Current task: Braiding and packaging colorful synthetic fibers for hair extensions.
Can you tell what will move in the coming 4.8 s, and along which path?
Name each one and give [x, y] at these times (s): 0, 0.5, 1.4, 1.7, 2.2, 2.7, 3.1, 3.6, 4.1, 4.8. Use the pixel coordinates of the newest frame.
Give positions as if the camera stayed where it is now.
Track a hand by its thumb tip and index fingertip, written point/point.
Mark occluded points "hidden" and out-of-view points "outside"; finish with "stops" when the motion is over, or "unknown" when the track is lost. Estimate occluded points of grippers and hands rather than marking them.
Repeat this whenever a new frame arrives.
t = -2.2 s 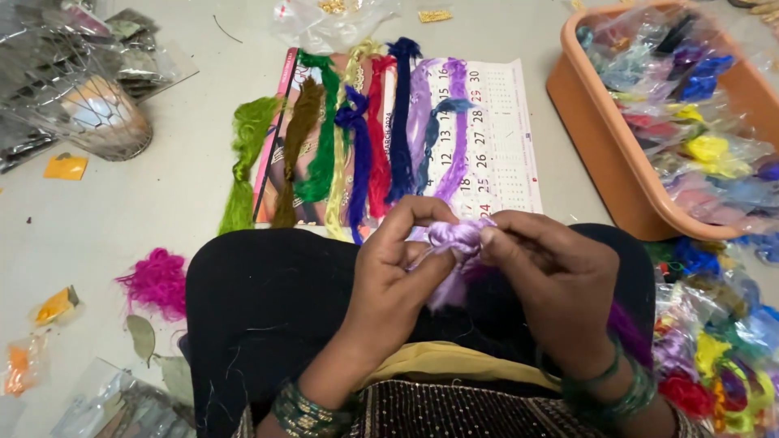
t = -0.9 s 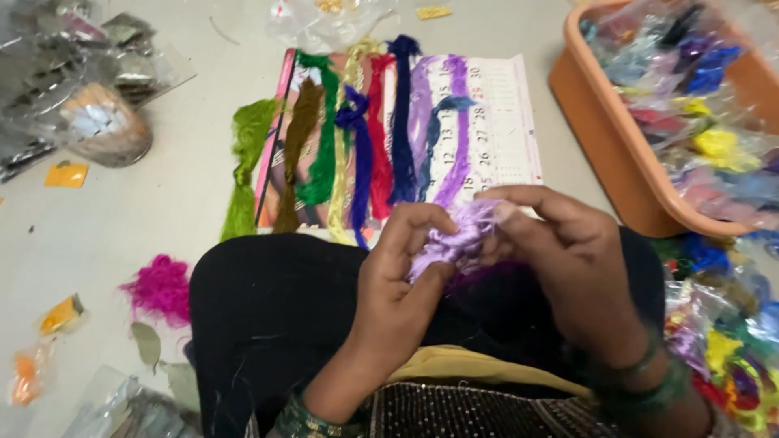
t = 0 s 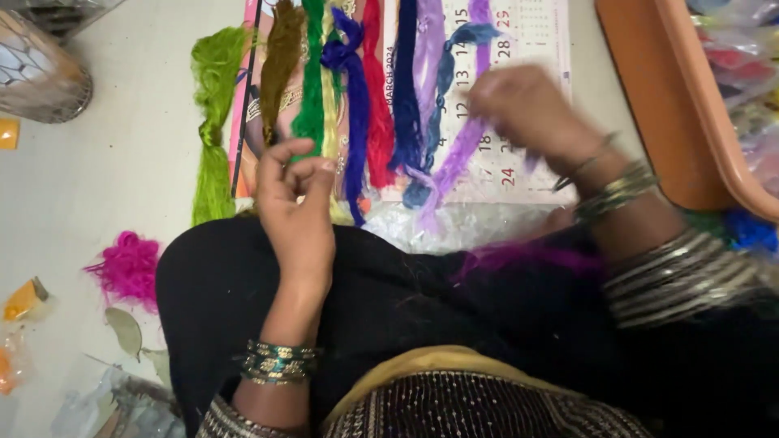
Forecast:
light lavender fiber bundle: [526, 144] [405, 208] [468, 153] [473, 141] [490, 152] [549, 136] [480, 179] [468, 218] [550, 201] [560, 185]
small clear plastic bag: hidden [395, 217] [408, 163] [418, 176] [394, 170] [405, 176] [402, 175] [410, 189] [423, 184] [405, 186]
left hand: [330, 167]/[311, 146] [325, 158]/[322, 143] [405, 183]/[408, 181] [409, 187]/[416, 181] [400, 170]/[401, 157] [408, 175]/[415, 161] [413, 174]/[422, 160] [434, 196]/[440, 151] [439, 192]/[440, 161] [423, 175]/[412, 171]
right hand: [470, 101]/[476, 123] [399, 222]/[405, 205] [433, 163]/[426, 144] [449, 149]/[443, 146] [491, 148]/[459, 144] [549, 135]/[522, 130] [438, 203]/[435, 156] [440, 220]/[429, 189] [523, 215]/[500, 172] [516, 196]/[503, 179]

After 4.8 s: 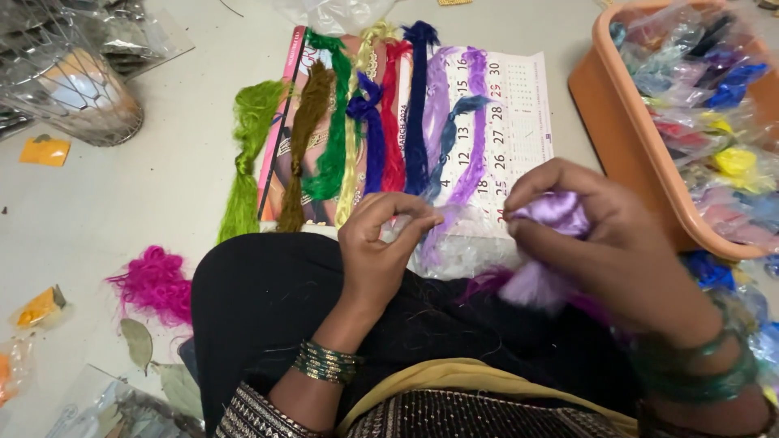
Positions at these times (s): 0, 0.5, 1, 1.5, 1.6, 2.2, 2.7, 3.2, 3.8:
light lavender fiber bundle: [550, 225] [506, 231] [478, 289] [461, 291] [474, 253] [467, 225] [447, 232] [467, 220] [486, 210]
small clear plastic bag: [420, 226] [449, 237] [453, 243] [446, 248] [445, 252] [462, 257] [443, 257] [431, 273] [461, 232]
left hand: [436, 218]/[426, 214] [464, 235]/[442, 193] [422, 220]/[431, 219] [428, 225]/[437, 203] [429, 230]/[439, 206] [448, 238]/[448, 207] [442, 238]/[458, 206] [430, 218]/[422, 173] [472, 259]/[472, 247]
right hand: [516, 234]/[505, 221] [479, 226]/[481, 212] [468, 235]/[470, 226] [451, 246]/[454, 236] [461, 245]/[459, 233] [456, 246]/[454, 209] [454, 259]/[444, 227] [458, 261]/[465, 212] [489, 236]/[487, 205]

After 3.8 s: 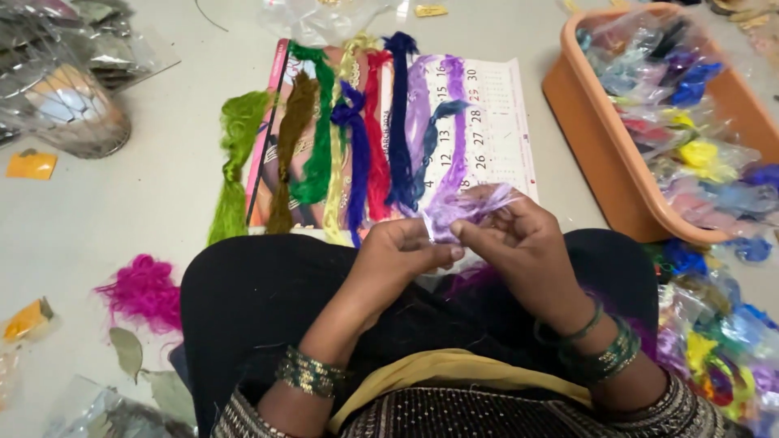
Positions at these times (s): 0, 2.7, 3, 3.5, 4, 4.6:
light lavender fiber bundle: [465, 209] hidden hidden hidden [738, 133] [738, 133]
small clear plastic bag: [443, 231] hidden hidden hidden [738, 136] [738, 136]
bright violet fiber strand: [460, 134] [460, 134] [450, 126] [500, 147] [509, 171] [509, 107]
left hand: [453, 254]/[453, 244] [336, 200]/[339, 196] [351, 202]/[357, 195] [357, 208]/[364, 204] [365, 217]/[370, 212] [370, 224]/[374, 218]
right hand: [467, 232]/[464, 203] [680, 100]/[664, 112] [443, 175]/[438, 159] [506, 188]/[507, 191] [504, 162]/[512, 151] [510, 92]/[506, 92]

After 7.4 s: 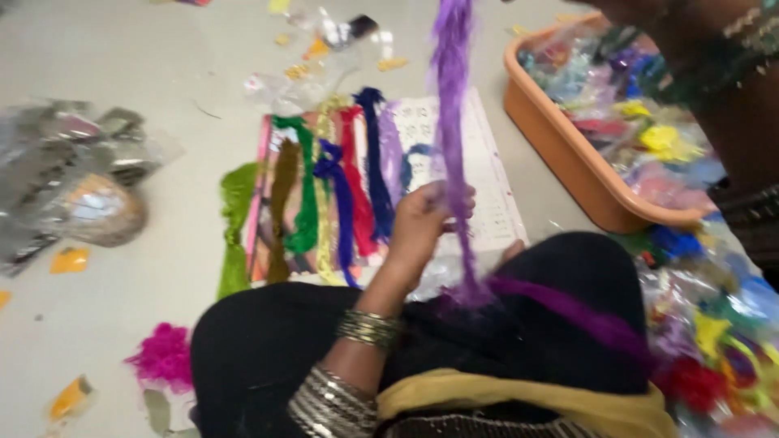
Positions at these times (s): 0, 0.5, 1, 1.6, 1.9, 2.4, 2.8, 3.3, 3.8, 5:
bright violet fiber strand: [453, 134] [431, 138] [424, 124] [422, 92] [455, 137] [443, 140] [465, 132] [489, 146] [468, 110] [462, 107]
left hand: [451, 189]/[463, 186] [427, 215]/[440, 213] [348, 203]/[350, 184] [408, 191]/[415, 192] [413, 264]/[418, 246] [452, 185]/[462, 159] [423, 207]/[433, 199] [429, 197]/[437, 202] [422, 240]/[422, 235] [438, 184]/[449, 198]

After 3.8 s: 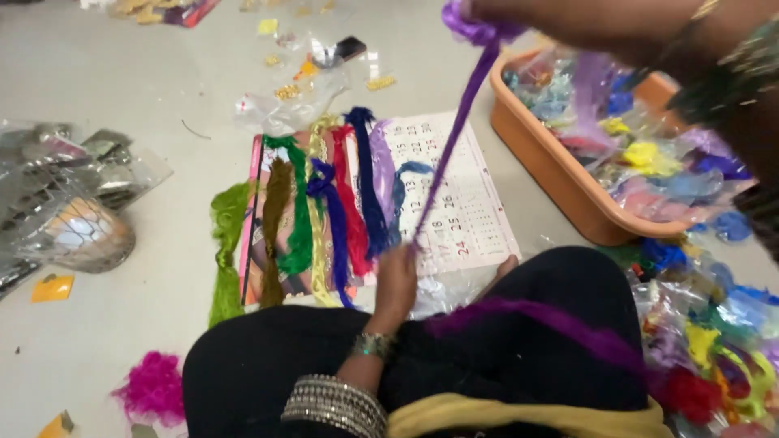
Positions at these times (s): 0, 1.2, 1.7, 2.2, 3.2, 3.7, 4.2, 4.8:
bright violet fiber strand: [456, 131] [448, 129] [473, 171] [435, 177] [446, 246] [446, 256] [449, 262] [459, 268]
left hand: [417, 259]/[418, 253] [430, 203]/[441, 216] [406, 247]/[397, 185] [377, 218]/[389, 235] [425, 263]/[449, 283] [429, 265]/[462, 275] [444, 278]/[454, 284] [446, 271]/[458, 267]
right hand: [481, 53]/[488, 62] [466, 79]/[463, 91] [465, 105]/[469, 94] [491, 140]/[481, 143] [471, 238]/[460, 236] [460, 281]/[446, 278] [467, 291]/[473, 293] [477, 268]/[475, 280]

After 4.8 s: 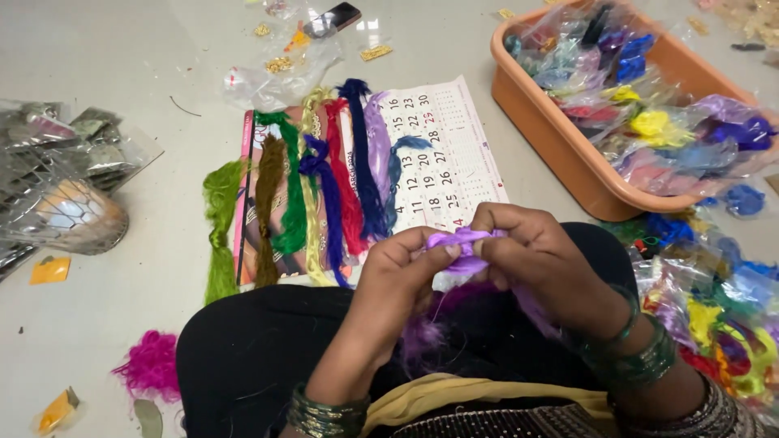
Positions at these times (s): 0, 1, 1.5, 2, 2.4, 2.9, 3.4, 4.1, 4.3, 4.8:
bright violet fiber strand: [463, 247] [470, 225] [459, 230] [472, 185] [456, 152] [481, 138] [472, 150] [472, 195] [462, 196] [386, 236]
left hand: [449, 249]/[462, 245] [429, 242]/[438, 240] [426, 251]/[439, 240] [422, 239]/[430, 246] [405, 270]/[390, 221] [425, 226]/[431, 220] [485, 223]/[458, 139] [396, 224]/[404, 248] [377, 235]/[382, 257] [356, 210]/[385, 209]
right hand: [482, 247]/[480, 259] [495, 207]/[484, 196] [517, 191]/[501, 172] [555, 96]/[529, 133] [496, 85]/[463, 104] [539, 44]/[502, 65] [512, 55]/[480, 81] [526, 194]/[527, 172] [541, 178]/[540, 169] [479, 330]/[451, 308]

